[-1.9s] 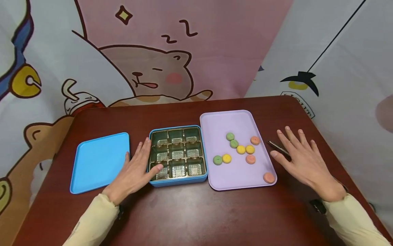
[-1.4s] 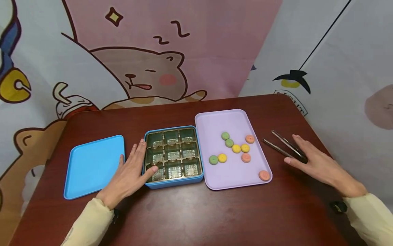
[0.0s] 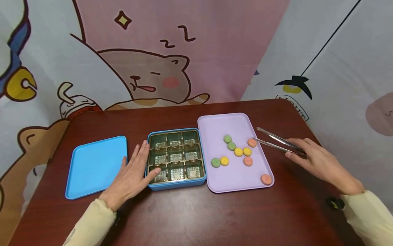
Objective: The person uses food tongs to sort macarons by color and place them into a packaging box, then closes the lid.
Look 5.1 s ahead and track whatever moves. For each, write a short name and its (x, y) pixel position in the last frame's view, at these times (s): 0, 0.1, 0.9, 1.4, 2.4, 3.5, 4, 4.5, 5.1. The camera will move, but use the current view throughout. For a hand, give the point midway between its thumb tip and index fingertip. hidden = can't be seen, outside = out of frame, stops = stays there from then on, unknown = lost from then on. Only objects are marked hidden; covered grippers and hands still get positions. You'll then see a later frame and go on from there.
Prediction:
metal food tongs: (291, 148) (287, 146) (269, 144) (263, 145) (258, 147) (241, 146) (222, 145) (203, 141) (191, 138)
green macaron: (227, 139) (227, 139) (227, 139) (227, 139) (227, 139) (216, 134) (193, 137) (172, 138) (161, 140)
right hand: (292, 149) (288, 147) (272, 145) (266, 146) (263, 147) (255, 145) (233, 144) (210, 141) (196, 139)

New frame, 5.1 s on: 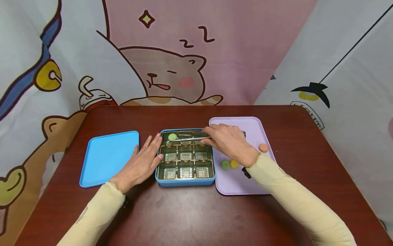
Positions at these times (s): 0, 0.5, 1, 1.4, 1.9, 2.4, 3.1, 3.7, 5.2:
metal food tongs: (206, 136) (203, 135) (213, 134) (228, 136) (247, 141) (260, 146) (277, 154) (278, 158) (276, 159)
right hand: (208, 140) (204, 139) (215, 134) (235, 140) (252, 145) (268, 150) (285, 160) (285, 162) (282, 163)

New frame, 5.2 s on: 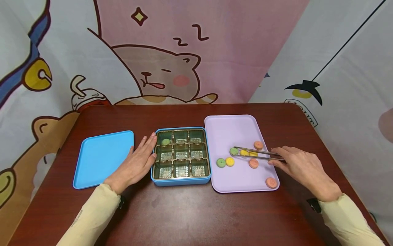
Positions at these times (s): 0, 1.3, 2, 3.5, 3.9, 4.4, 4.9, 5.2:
metal food tongs: (270, 156) (244, 147) (212, 146) (202, 143) (217, 145) (236, 147) (250, 149) (255, 152)
green macaron: (234, 151) (204, 145) (173, 150) (164, 157) stops
right hand: (276, 160) (248, 151) (216, 148) (206, 146) (221, 147) (241, 151) (256, 154) (262, 156)

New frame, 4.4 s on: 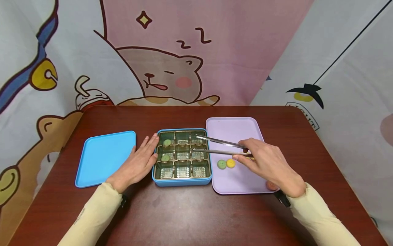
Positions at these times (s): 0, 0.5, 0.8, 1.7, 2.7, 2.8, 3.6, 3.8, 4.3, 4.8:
metal food tongs: (236, 149) (250, 151) (256, 154) (264, 161) (261, 160) (261, 159) (261, 156) stops
green macaron: (222, 164) (222, 164) (222, 164) (222, 164) (222, 164) (222, 162) (222, 156) (222, 156) (222, 153) (221, 149)
right hand: (242, 153) (256, 156) (262, 158) (270, 164) (265, 161) (264, 160) (266, 159) stops

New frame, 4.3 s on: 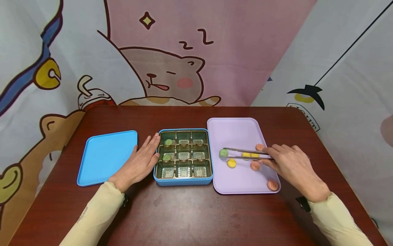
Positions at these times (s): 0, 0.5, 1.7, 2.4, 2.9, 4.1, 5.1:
metal food tongs: (263, 156) (263, 154) (240, 151) (218, 157) (210, 160) (207, 160) (260, 151)
green macaron: (223, 153) (222, 149) (198, 149) (176, 162) (169, 167) (166, 174) (166, 174)
right hand: (265, 159) (267, 157) (246, 154) (224, 159) (215, 162) (212, 161) (267, 156)

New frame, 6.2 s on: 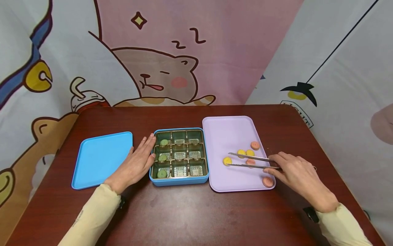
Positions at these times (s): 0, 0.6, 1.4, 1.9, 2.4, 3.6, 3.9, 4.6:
metal food tongs: (268, 164) (267, 164) (266, 165) (267, 162) (258, 152) (217, 133) stops
yellow macaron: (227, 161) (227, 161) (228, 161) (228, 158) (217, 148) (181, 136) (179, 137) (179, 142)
right hand: (273, 168) (271, 168) (270, 169) (271, 167) (261, 157) (220, 137) stops

